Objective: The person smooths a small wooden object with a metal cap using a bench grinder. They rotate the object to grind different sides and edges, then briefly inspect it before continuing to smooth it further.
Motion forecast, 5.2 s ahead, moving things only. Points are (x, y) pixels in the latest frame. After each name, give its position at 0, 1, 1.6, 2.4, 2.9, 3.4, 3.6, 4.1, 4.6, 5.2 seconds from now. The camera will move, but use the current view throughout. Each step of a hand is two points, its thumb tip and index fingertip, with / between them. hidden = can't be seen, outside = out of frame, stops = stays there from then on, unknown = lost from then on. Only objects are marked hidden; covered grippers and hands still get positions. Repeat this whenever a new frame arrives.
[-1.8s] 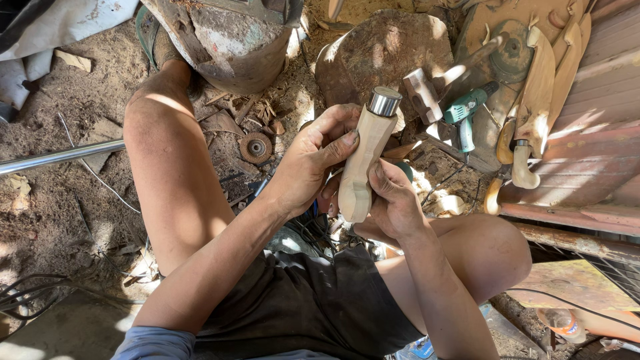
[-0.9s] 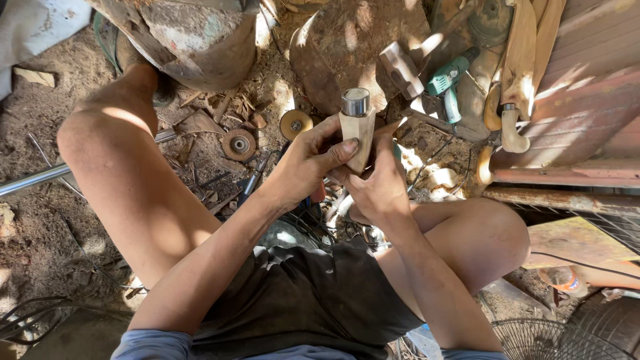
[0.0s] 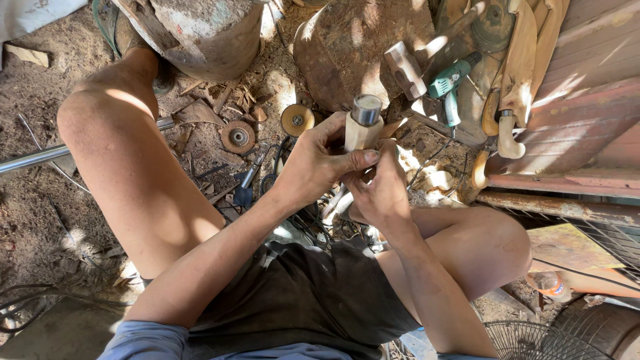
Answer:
wooden handle with metal cap: (363, 132) (415, 80) (449, 68) (451, 78) (465, 66) (454, 62) (445, 63) (439, 84) (423, 99) (426, 131)
dark-handled hammer: (336, 206) (359, 189) (482, 136) (507, 108) (526, 106) (497, 140) (451, 162) (378, 193) (355, 209) (353, 210)
left hand: (374, 160)/(371, 125) (431, 102)/(431, 86) (448, 88)/(452, 73) (451, 88)/(456, 77) (453, 83)/(460, 68) (455, 82)/(460, 76) (444, 75)/(445, 60) (429, 54)/(457, 70) (413, 71)/(448, 81) (415, 112)/(453, 104)
right hand: (342, 170)/(371, 148) (348, 187)/(350, 192) (457, 144)/(458, 148) (495, 92)/(481, 109) (519, 97)/(497, 123) (486, 131)/(469, 147) (449, 165)/(433, 179) (379, 173)/(375, 194) (345, 203)/(350, 216) (347, 212)/(349, 217)

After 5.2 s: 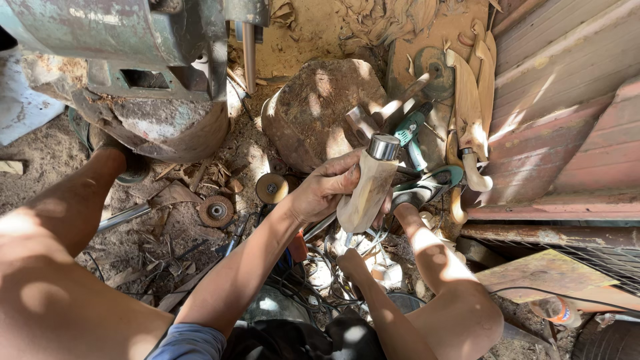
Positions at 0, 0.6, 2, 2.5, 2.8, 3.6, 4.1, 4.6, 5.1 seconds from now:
wooden handle with metal cap: (368, 186) (348, 149) (351, 138) (352, 142) (351, 145) (340, 193) (325, 282) (318, 323) (305, 290)
dark-handled hammer: (346, 254) (355, 244) (462, 143) (458, 147) (377, 182) (319, 276) stops
left hand: (352, 173)/(388, 159) (359, 159)/(368, 136) (362, 152)/(354, 148) (360, 154)/(356, 148) (365, 142)/(355, 145) (358, 187)/(348, 154) (261, 208)/(352, 237) (284, 333)/(334, 285) (286, 291)/(319, 247)
right hand: (340, 256)/(343, 261) (348, 238)/(350, 248) (454, 148)/(444, 151) (427, 150)/(421, 159) (375, 147)/(381, 152) (352, 227)/(354, 199) (312, 352)/(330, 305) outside/(332, 341) (316, 353)/(330, 303)

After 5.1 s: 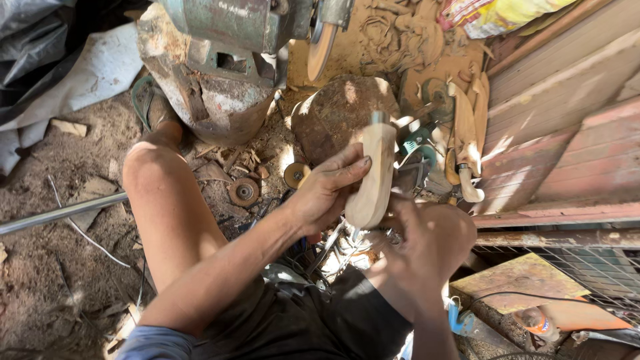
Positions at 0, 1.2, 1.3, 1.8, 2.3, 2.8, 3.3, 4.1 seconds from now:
wooden handle with metal cap: (373, 172) (345, 104) (339, 101) (366, 101) (346, 81) (339, 64) (334, 68) (334, 69)
left hand: (366, 161)/(384, 146) (347, 141)/(342, 123) (348, 126)/(345, 110) (332, 85)/(347, 122) (342, 118)/(333, 117) (336, 93)/(339, 106) (330, 88)/(335, 93) (340, 93)/(336, 92)
right hand: (374, 223)/(384, 193) (358, 91)/(349, 88) (354, 84)/(343, 81) (356, 114)/(357, 101) (358, 86)/(360, 65) (349, 61)/(345, 56) (342, 49)/(341, 42) (341, 49)/(340, 39)

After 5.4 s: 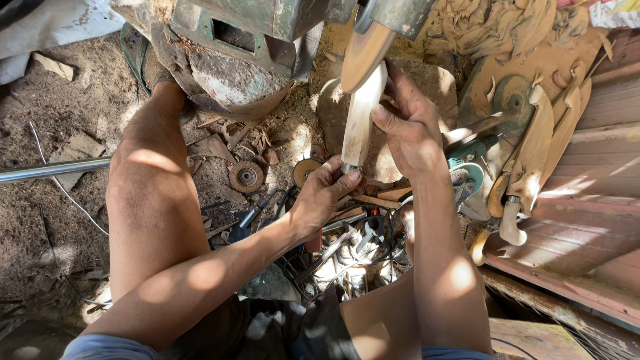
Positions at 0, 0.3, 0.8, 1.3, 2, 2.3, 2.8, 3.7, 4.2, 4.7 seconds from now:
wooden handle with metal cap: (362, 115) (362, 110) (365, 98) (369, 92) (372, 91) (367, 94) (358, 111) (369, 132) (361, 117) (358, 110)
left hand: (359, 174)/(362, 166) (358, 160)/(364, 158) (364, 133)/(362, 140) (366, 121)/(369, 123) (367, 109)/(370, 118) (360, 122)/(365, 128) (355, 152)/(358, 160) (363, 187)/(368, 166) (368, 178)/(373, 160) (356, 161)/(361, 153)
right hand: (372, 111)/(382, 61) (379, 91)/(383, 54) (387, 65)/(389, 39) (395, 61)/(399, 34) (403, 58)/(407, 33) (391, 64)/(400, 38) (379, 89)/(383, 57) (383, 139)/(391, 86) (366, 109)/(375, 65) (376, 78)/(381, 56)

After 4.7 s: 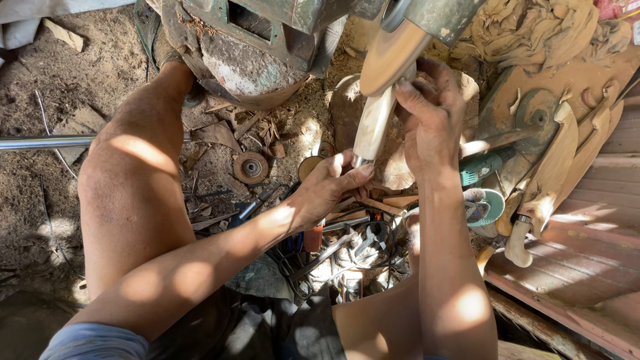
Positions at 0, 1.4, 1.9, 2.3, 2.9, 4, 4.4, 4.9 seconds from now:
wooden handle with metal cap: (377, 116) (386, 96) (385, 108) (404, 101) (407, 84) (393, 104) (402, 118) (398, 128)
left hand: (369, 171)/(374, 161) (386, 119)/(382, 128) (374, 147)/(377, 146) (380, 154)/(378, 165) (382, 120)/(379, 129) (373, 160)/(375, 156) (383, 175)/(379, 170) (378, 193)/(368, 173)
right hand: (402, 84)/(409, 59) (442, 46)/(449, 34) (420, 71)/(433, 47) (410, 106)/(398, 95) (413, 73)/(404, 63) (406, 110)/(391, 98) (418, 127)/(404, 113) (401, 146)/(393, 120)

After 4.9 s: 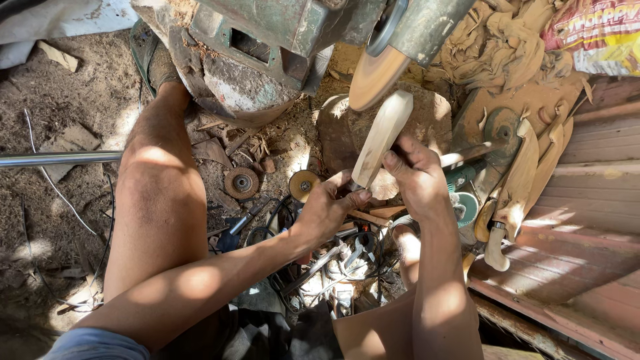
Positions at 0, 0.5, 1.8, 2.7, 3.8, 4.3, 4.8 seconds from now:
wooden handle with metal cap: (382, 139) (366, 136) (375, 111) (377, 155) (373, 112) (369, 113) (360, 127)
left hand: (367, 198)/(357, 182) (364, 189)/(369, 186) (372, 120)/(375, 129) (357, 212)/(355, 193) (368, 132)/(371, 134) (367, 130)/(369, 134) (352, 165)/(353, 169)
right hand: (386, 154)/(377, 133) (370, 145)/(364, 139) (392, 82)/(386, 74) (396, 164)/(380, 148) (392, 98)/(386, 82) (387, 96)/(383, 83) (370, 128)/(366, 113)

